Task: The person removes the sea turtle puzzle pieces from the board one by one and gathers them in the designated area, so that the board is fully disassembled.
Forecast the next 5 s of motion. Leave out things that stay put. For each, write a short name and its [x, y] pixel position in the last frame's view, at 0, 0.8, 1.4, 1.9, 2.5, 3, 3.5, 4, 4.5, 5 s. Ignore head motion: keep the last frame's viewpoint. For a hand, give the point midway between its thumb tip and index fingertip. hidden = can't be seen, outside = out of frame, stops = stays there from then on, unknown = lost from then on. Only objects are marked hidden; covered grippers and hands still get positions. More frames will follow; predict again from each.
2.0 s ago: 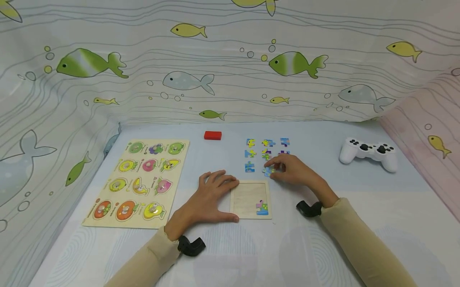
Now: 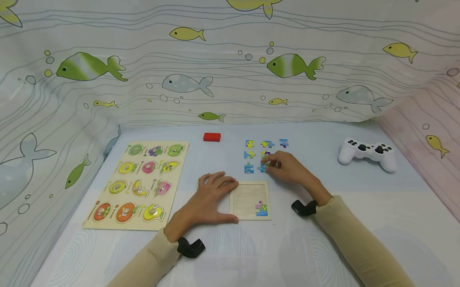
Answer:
blue, green and pink corner jigsaw piece: [262, 209] [262, 209] [262, 210] [261, 209] [261, 210] [261, 209] [266, 198] [279, 182] [284, 173] [283, 168]
right hand: [261, 167] [253, 201] [255, 213] [255, 214] [254, 214] [255, 214] [260, 201] [274, 185] [279, 176] [277, 171]

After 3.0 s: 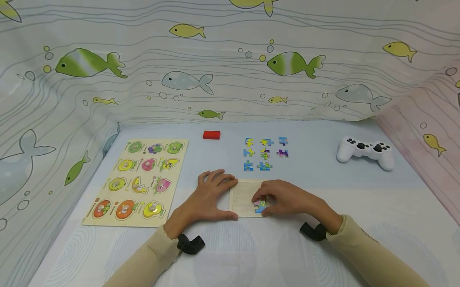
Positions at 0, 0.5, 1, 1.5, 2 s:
blue, green and pink corner jigsaw piece: [260, 206] [265, 195] [278, 180] [283, 171] [283, 166]
right hand: [254, 211] [259, 199] [273, 182] [278, 174] [276, 169]

